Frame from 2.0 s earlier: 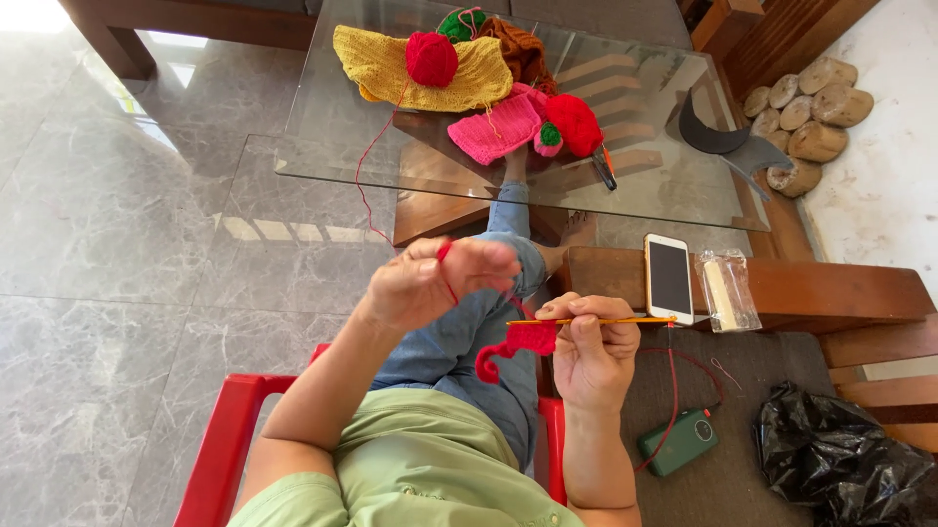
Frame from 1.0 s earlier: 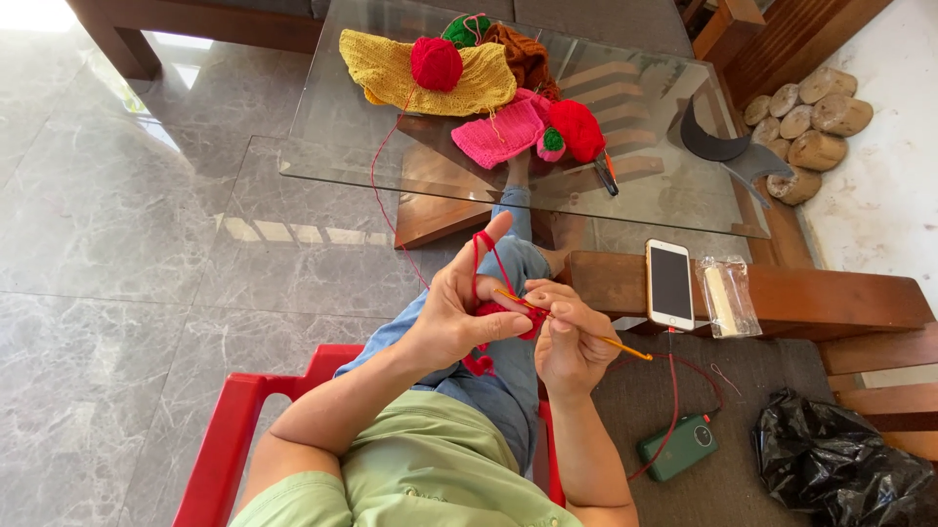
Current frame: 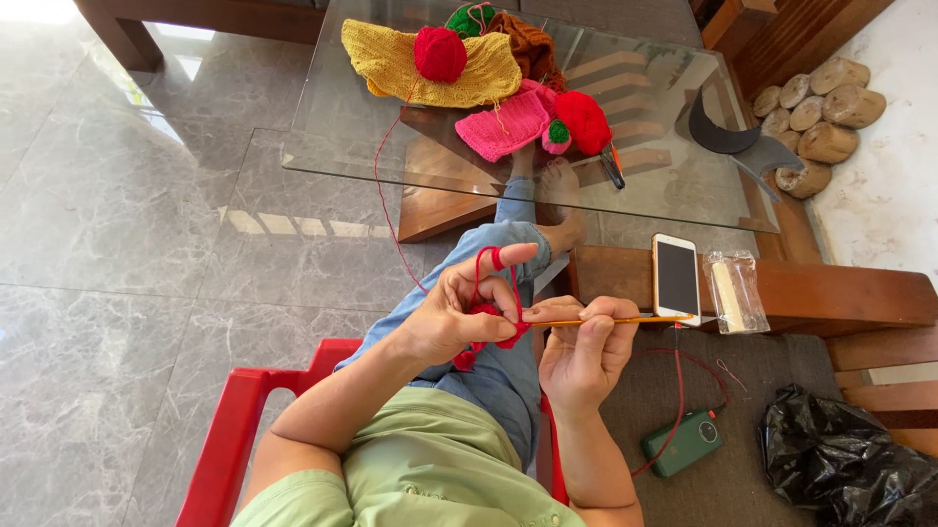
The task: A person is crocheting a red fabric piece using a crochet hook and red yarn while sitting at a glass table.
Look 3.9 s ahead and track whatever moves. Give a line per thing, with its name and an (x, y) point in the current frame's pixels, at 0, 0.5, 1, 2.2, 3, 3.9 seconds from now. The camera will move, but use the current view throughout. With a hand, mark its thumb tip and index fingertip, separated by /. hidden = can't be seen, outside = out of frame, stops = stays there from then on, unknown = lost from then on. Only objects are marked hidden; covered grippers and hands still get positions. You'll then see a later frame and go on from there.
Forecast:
orange crochet hook: (608, 321) (612, 322) (558, 328) (607, 332) (607, 343) (610, 324)
red crocheted fabric piece: (492, 324) (508, 321) (498, 312) (478, 326) (474, 335) (495, 314)
left hand: (514, 333)/(524, 250) (529, 330)/(531, 243) (539, 317)/(520, 236) (509, 315)/(529, 259) (504, 323)/(533, 274) (530, 331)/(534, 266)
right hand: (606, 324)/(589, 324) (607, 324)/(592, 321) (532, 313)/(538, 304) (587, 326)/(570, 316) (585, 336)/(567, 325) (595, 326)/(577, 316)

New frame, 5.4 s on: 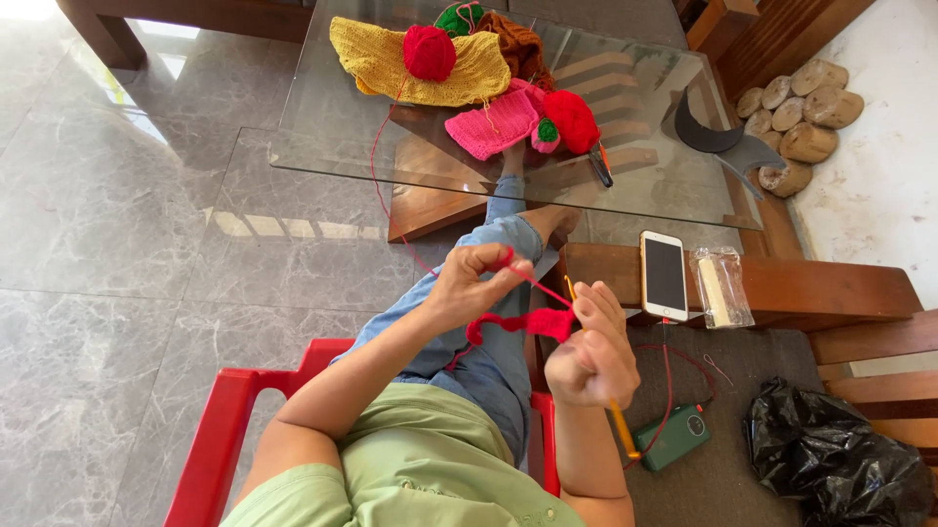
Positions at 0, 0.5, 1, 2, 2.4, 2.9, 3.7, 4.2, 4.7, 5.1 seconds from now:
orange crochet hook: (599, 366) (611, 328) (588, 294) (577, 274) (541, 304) (560, 280) (551, 280) (550, 272) (564, 283) (561, 278)
red crocheted fabric piece: (539, 324) (535, 325) (519, 304) (480, 279) (481, 264) (498, 271) (502, 275) (509, 274) (491, 286) (494, 292)
left hand: (529, 273)/(524, 272) (554, 319)/(529, 211) (539, 311)/(532, 235) (498, 288)/(503, 268) (508, 270)/(501, 223) (515, 269)/(509, 224) (519, 277)/(483, 190) (519, 272)/(490, 200) (500, 289)/(489, 213) (507, 292)/(502, 223)
right hand: (582, 359)/(587, 340) (597, 324)/(586, 310) (602, 295)/(587, 283) (557, 267)/(543, 266) (516, 279)/(515, 267) (547, 269)/(538, 259) (536, 269)/(530, 264) (533, 264)/(526, 257) (557, 278)/(545, 279) (557, 274)/(540, 276)

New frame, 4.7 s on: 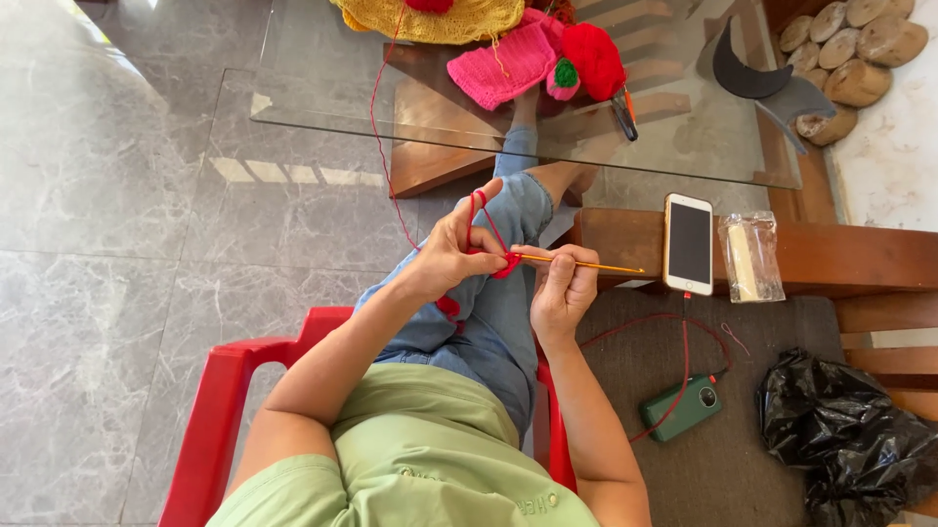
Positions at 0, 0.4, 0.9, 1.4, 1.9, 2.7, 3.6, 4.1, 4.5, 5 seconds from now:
orange crochet hook: (577, 263) (574, 259) (555, 270) (576, 272) (552, 274) (582, 256) (582, 265) (539, 297) (577, 303) (580, 278)
red crocheted fabric piece: (495, 265) (499, 271) (518, 264) (479, 274) (503, 258) (533, 261) (493, 269) (502, 260) (507, 274) (509, 272)
left hand: (506, 269)/(495, 181) (513, 272)/(510, 193) (522, 264)/(508, 193) (489, 268)/(513, 205) (515, 257)/(499, 187) (543, 273)/(535, 204) (501, 275)/(525, 236) (525, 267)/(521, 213) (523, 276)/(528, 225) (525, 277)/(534, 234)
right hand: (570, 258)/(556, 258) (570, 255)/(551, 256) (535, 260)/(533, 248) (570, 267)/(549, 261) (541, 265)/(532, 261) (585, 256)/(572, 246) (577, 260)/(557, 264) (519, 281)/(522, 268) (560, 291)/(547, 283) (580, 273)/(558, 273)

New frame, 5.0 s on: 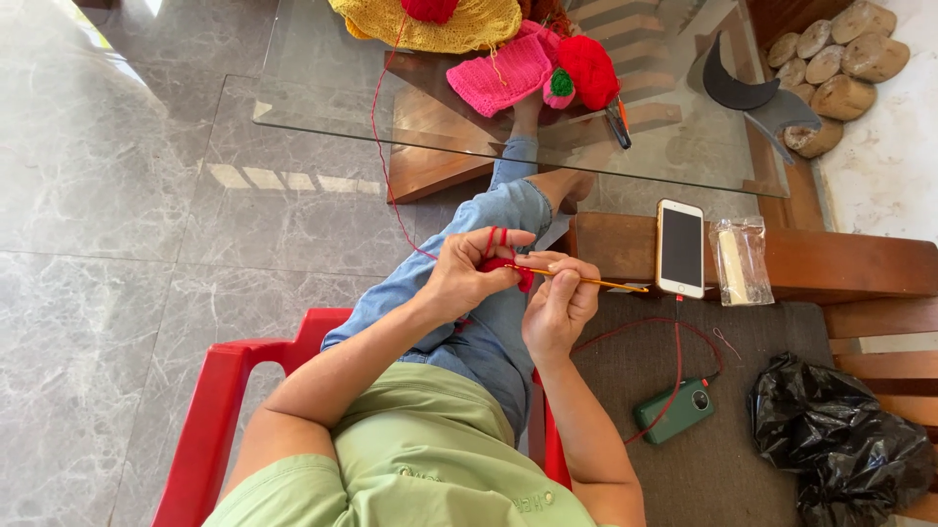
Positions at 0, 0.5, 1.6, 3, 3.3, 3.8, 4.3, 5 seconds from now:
orange crochet hook: (577, 278) (580, 269) (569, 298) (596, 297) (590, 279) (547, 297) (576, 295) (586, 302)
red crocheted fabric piece: (507, 272) (514, 271) (516, 275) (500, 281) (500, 286) (503, 281) (509, 282) (471, 298)
left hand: (523, 277)/(532, 235) (528, 276)/(530, 230) (536, 280)/(493, 181) (515, 289)/(517, 196) (517, 296)/(520, 208) (528, 283)/(505, 197) (522, 276)/(500, 190) (491, 284)/(526, 222)
right hand: (577, 272)/(556, 273) (575, 263)/(557, 262) (548, 281)/(543, 272) (589, 292)/(567, 288) (594, 277)/(569, 279) (527, 282)/(531, 268) (568, 289)/(551, 271) (587, 298)/(562, 290)

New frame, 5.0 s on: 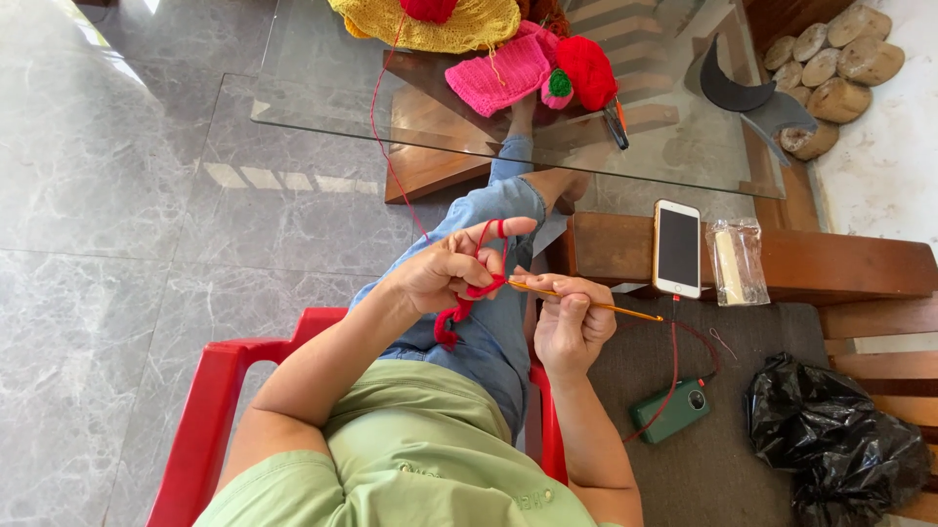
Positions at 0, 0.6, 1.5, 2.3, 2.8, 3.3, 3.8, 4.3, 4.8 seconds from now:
orange crochet hook: (585, 302) (548, 304) (583, 281) (540, 331) (571, 341) (571, 302) (601, 283) (572, 311) (573, 299)
red crocheted fabric piece: (471, 297) (505, 278) (494, 283) (494, 271) (502, 286) (508, 289) (552, 299) (514, 282) (511, 289)
left hand: (490, 283)/(525, 221) (533, 283)/(518, 210) (508, 295)/(522, 236) (514, 277)/(519, 232) (520, 296)/(525, 229) (527, 298)/(534, 236) (479, 242)/(465, 270) (534, 290)/(488, 183) (526, 296)/(497, 194)
right hand: (586, 297)/(561, 289) (533, 289)/(533, 278) (580, 276)/(557, 278) (515, 310)/(521, 292) (548, 329)/(540, 304) (568, 291)/(546, 292) (606, 281)/(584, 283) (554, 296)/(545, 286) (567, 297)/(547, 282)

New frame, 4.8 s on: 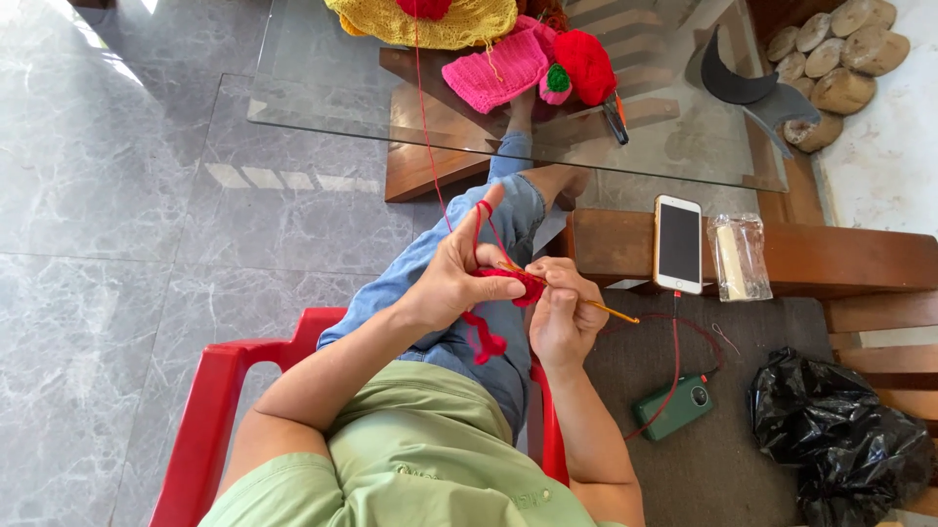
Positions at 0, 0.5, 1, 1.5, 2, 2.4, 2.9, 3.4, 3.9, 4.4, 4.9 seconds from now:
orange crochet hook: (570, 294) (601, 308) (595, 295) (559, 308) (580, 303) (592, 305) (565, 293) (580, 287) (586, 284) (567, 322) (536, 314)
red crocheted fabric piece: (507, 285) (500, 292) (491, 294) (503, 288) (500, 287) (479, 296) (505, 285) (509, 283) (495, 285) stops
left hand: (523, 292)/(492, 189) (521, 307)/(505, 193) (510, 303)/(515, 205) (529, 295)/(508, 205) (517, 286)/(495, 193) (497, 288)/(518, 214) (528, 285)/(515, 209) (521, 289)/(525, 232) (508, 295)/(521, 232) (510, 286)/(518, 237) (523, 297)/(522, 222)
right hand: (563, 292)/(544, 277) (598, 308)/(570, 303) (595, 297)/(567, 300) (537, 288)/(534, 281) (571, 300)/(549, 280) (590, 305)/(564, 293) (564, 290)/(548, 281) (581, 286)/(559, 275) (588, 284)/(563, 280) (539, 307)/(531, 293) (519, 308)/(518, 291)

